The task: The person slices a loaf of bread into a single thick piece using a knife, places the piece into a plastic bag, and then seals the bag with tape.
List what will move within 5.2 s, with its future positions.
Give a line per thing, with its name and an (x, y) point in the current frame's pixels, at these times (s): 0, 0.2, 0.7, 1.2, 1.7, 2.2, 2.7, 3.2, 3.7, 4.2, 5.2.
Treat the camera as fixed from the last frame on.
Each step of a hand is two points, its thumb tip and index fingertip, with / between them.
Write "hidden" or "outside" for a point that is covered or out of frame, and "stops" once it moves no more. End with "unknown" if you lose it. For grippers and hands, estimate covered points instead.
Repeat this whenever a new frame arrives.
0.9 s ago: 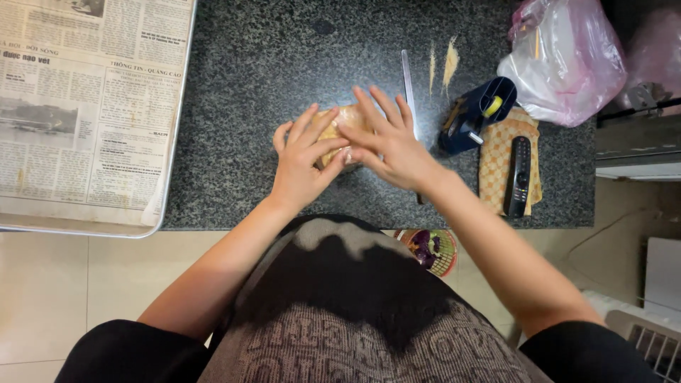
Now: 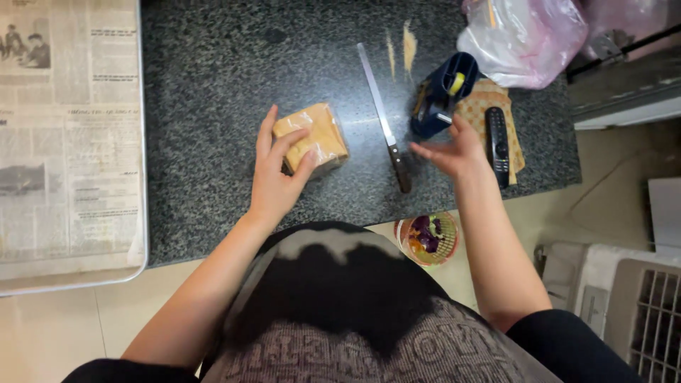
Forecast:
bread piece wrapped in clear plastic: (312, 137) (318, 134) (336, 121) (335, 121) (332, 121) (332, 123) (335, 120) (333, 134) (323, 138) (318, 138) (317, 138)
left hand: (313, 156)/(306, 134) (320, 151)/(312, 128) (341, 138)/(331, 114) (340, 137)/(327, 113) (336, 138)/(324, 114) (337, 138)/(325, 114) (341, 140)/(329, 118) (332, 152)/(324, 128) (331, 160)/(309, 128) (324, 162)/(315, 131) (325, 163)/(317, 154)
right hand: (458, 115)/(448, 121) (457, 100)/(440, 104) (450, 105)/(442, 108) (445, 124)/(436, 125) (448, 116)/(434, 123) (442, 118)/(430, 116) (409, 143)/(403, 145) (383, 153)/(383, 134) (337, 155)/(351, 136) (355, 154)/(350, 155) (370, 157)/(356, 163)

